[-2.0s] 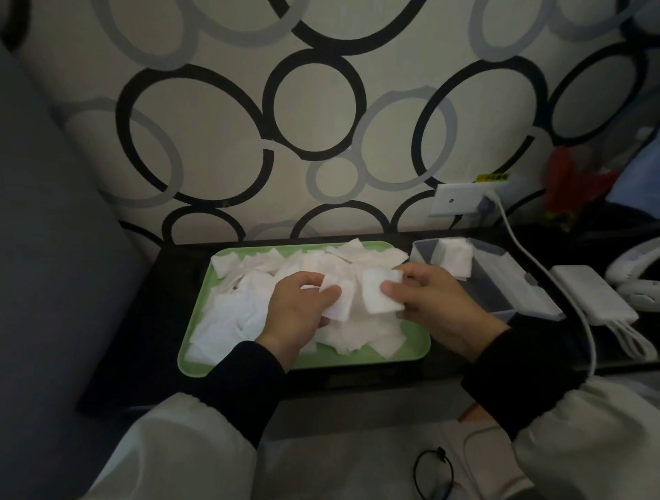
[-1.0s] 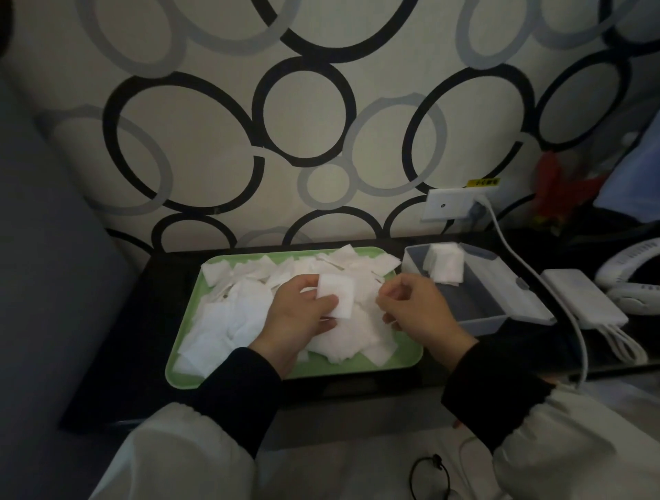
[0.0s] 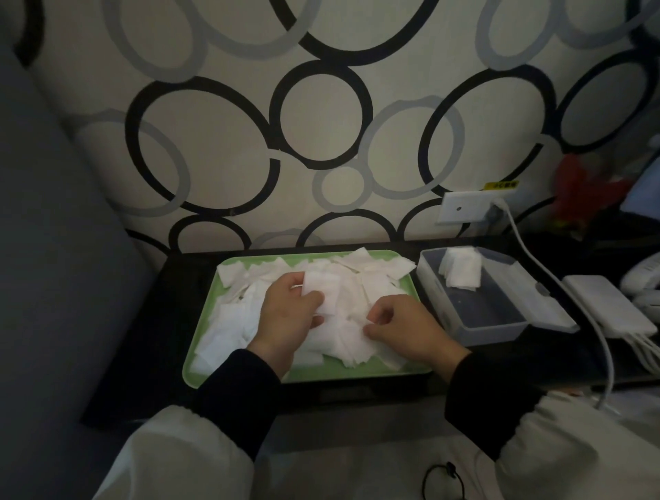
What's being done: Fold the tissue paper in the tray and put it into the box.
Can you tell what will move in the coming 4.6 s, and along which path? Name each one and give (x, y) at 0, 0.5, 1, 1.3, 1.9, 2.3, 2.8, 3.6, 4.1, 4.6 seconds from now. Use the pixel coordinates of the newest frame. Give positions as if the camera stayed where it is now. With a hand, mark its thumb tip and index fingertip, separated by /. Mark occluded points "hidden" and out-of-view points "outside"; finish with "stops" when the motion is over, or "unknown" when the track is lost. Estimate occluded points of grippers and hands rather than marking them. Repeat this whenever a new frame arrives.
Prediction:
stack of white tissue squares: (322, 293) (326, 300) (351, 295) (350, 293) (347, 285) (355, 285) (347, 281) (341, 303) (345, 307) (378, 318)
left hand: (319, 290)/(315, 275) (328, 300)/(321, 286) (344, 293)/(352, 286) (345, 288)/(352, 284) (353, 282)/(352, 278) (347, 282)/(356, 277) (344, 273)/(343, 270) (340, 290)/(339, 289) (343, 296)/(344, 292) (368, 297)/(377, 299)
right hand: (364, 329)/(369, 328) (377, 287)/(376, 287) (363, 284)/(363, 287) (357, 288)/(360, 289) (353, 283)/(354, 281) (359, 279)/(362, 280) (377, 278)/(385, 284) (375, 343)/(389, 307) (386, 305)/(382, 308) (381, 318)/(386, 310)

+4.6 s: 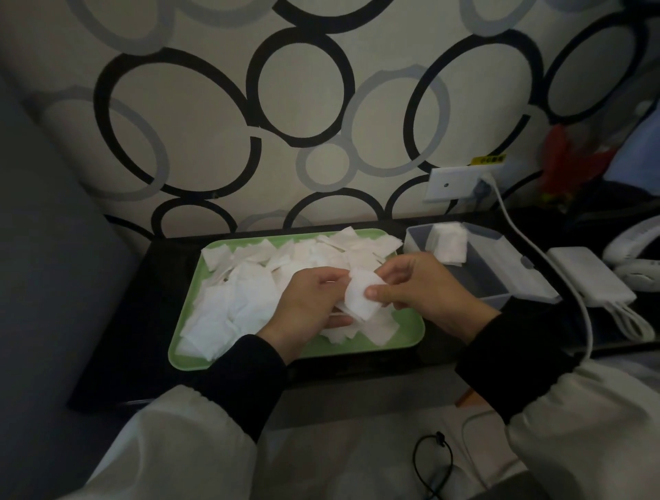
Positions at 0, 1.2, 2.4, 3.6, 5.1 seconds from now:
stack of white tissue squares: (362, 295) (456, 248) stops
left hand: (351, 274)/(360, 275) (447, 278)/(442, 261) (329, 300)/(334, 298) (313, 276)/(311, 270) (305, 273)/(316, 276)
right hand: (364, 294)/(370, 287) (458, 242)/(453, 235) (382, 304)/(390, 292) (377, 252)/(371, 256) (376, 246)/(369, 250)

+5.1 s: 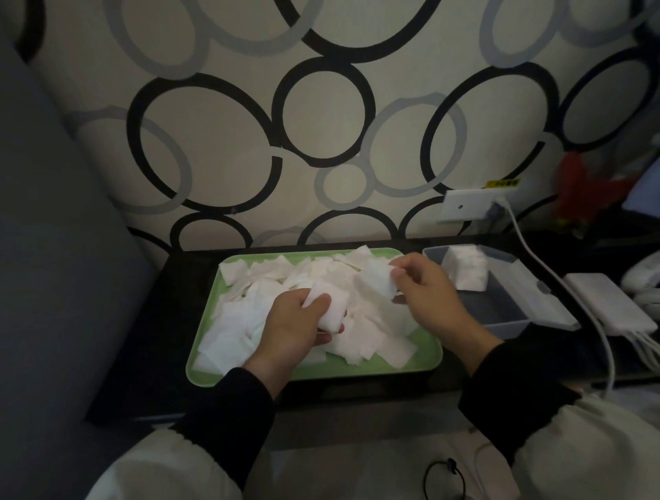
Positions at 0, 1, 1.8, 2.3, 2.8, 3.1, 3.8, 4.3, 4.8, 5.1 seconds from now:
stack of white tissue squares: (327, 306) (354, 315) (337, 300) (378, 313) (383, 312) (389, 304) (394, 310) (400, 318) (397, 315) (394, 313)
left hand: (324, 293)/(335, 296) (356, 305)/(363, 305) (337, 291)/(335, 287) (358, 294)/(362, 294) (367, 288)/(377, 294) (376, 314)/(378, 292) (373, 318)/(376, 299) (381, 322)/(389, 300) (384, 318)/(391, 297) (371, 301)/(387, 295)
right hand: (395, 268)/(388, 272) (366, 282)/(379, 285) (398, 286)/(395, 282) (382, 295)/(377, 286) (380, 291)/(383, 286) (392, 283)/(399, 274) (408, 286)/(399, 285) (397, 298)/(393, 294) (392, 293)/(394, 291) (391, 291)/(393, 289)

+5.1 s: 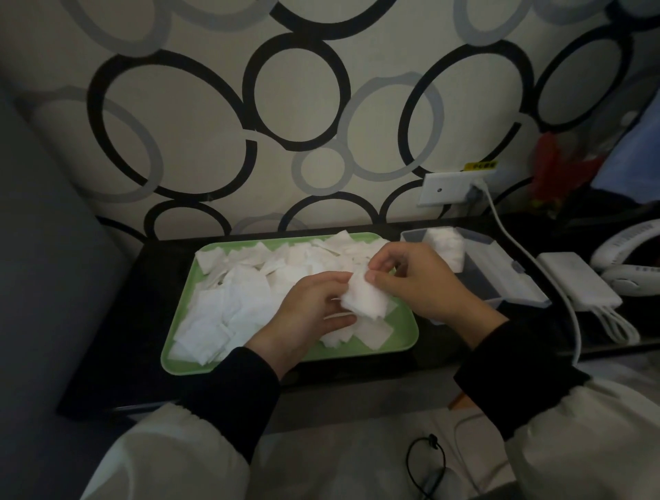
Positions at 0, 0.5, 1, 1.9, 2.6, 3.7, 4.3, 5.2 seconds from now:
stack of white tissue squares: (366, 294) (375, 287) (459, 253) (440, 262) (453, 260) stops
stack of white tissue squares: hidden hidden hidden hidden hidden (312, 257) (263, 248) (304, 287)
left hand: (346, 284)/(362, 278) (374, 288)/(371, 271) (418, 271)/(420, 264) (389, 270)/(396, 261) (291, 245)/(299, 238) (313, 249)/(310, 246) (265, 238)/(263, 236) (300, 273)/(299, 272)
right hand: (366, 273)/(367, 271) (378, 262)/(380, 247) (467, 245)/(464, 232) (434, 236)/(422, 228) (386, 247)/(369, 231) (335, 259)/(335, 262) (327, 250)/(323, 240) (318, 277)/(310, 271)

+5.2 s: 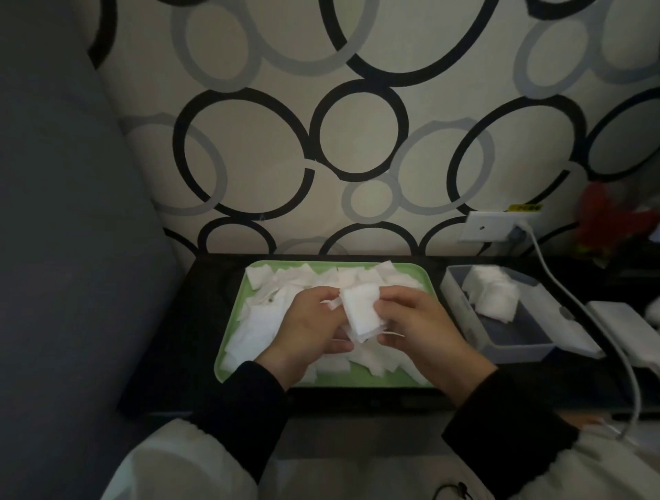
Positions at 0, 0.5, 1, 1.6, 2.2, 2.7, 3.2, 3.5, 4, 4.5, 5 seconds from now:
stack of white tissue squares: (361, 312) (338, 313) (274, 312) (247, 318) (267, 318) (285, 316) (326, 315) (344, 311) (335, 307) (292, 298) (295, 299)
left hand: (358, 299)/(357, 297) (325, 293)/(336, 296) (277, 304)/(275, 292) (250, 316)/(250, 306) (270, 315)/(269, 306) (287, 310)/(281, 294) (329, 303)/(327, 295) (339, 295)/(343, 295) (327, 279)/(335, 287) (286, 284)/(284, 277) (290, 288)/(287, 280)
right hand: (375, 304)/(368, 298) (350, 304)/(342, 296) (324, 309)/(322, 310) (304, 345)/(301, 325) (352, 299)/(350, 296) (359, 315)/(373, 297) (345, 307)/(341, 308) (349, 306)/(352, 313) (333, 301)/(347, 310) (332, 296)/(344, 281) (348, 276)/(345, 273)

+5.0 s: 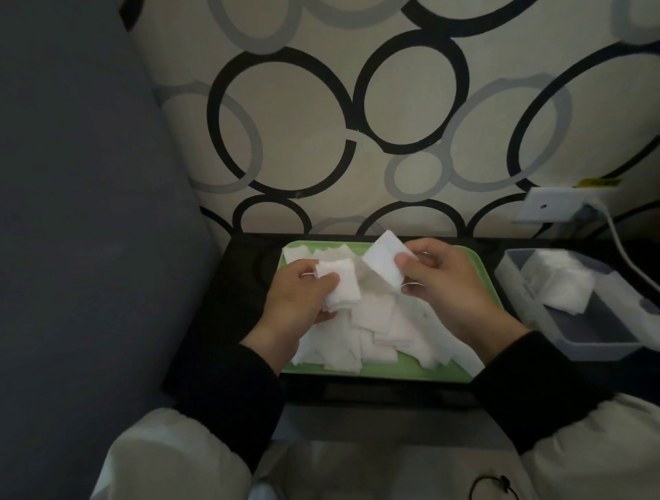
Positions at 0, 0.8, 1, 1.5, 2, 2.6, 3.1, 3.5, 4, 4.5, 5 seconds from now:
stack of white tissue squares: (338, 282) (404, 266) (421, 264) (492, 281) (596, 291) (585, 299) stops
white tissue square: hidden hidden hidden hidden hidden hidden hidden (473, 357) (481, 347) (427, 295) (418, 292)
left hand: (334, 271)/(329, 262) (400, 264)/(393, 255) (411, 256)/(410, 253) (490, 285)/(487, 268) (549, 316)/(546, 301) (552, 320)/(548, 312) (471, 303)/(476, 304) (413, 313)/(416, 316) (435, 316)/(431, 309) (425, 284)/(422, 276) (416, 279)/(415, 272)
right hand: (399, 259)/(394, 256) (417, 262)/(414, 264) (434, 259)/(430, 262) (500, 275)/(504, 239) (599, 287)/(598, 277) (596, 290)/(587, 275) (528, 283)/(522, 275) (467, 357)/(485, 330) (474, 339)/(483, 343) (479, 300)/(473, 300) (458, 345)/(448, 337)

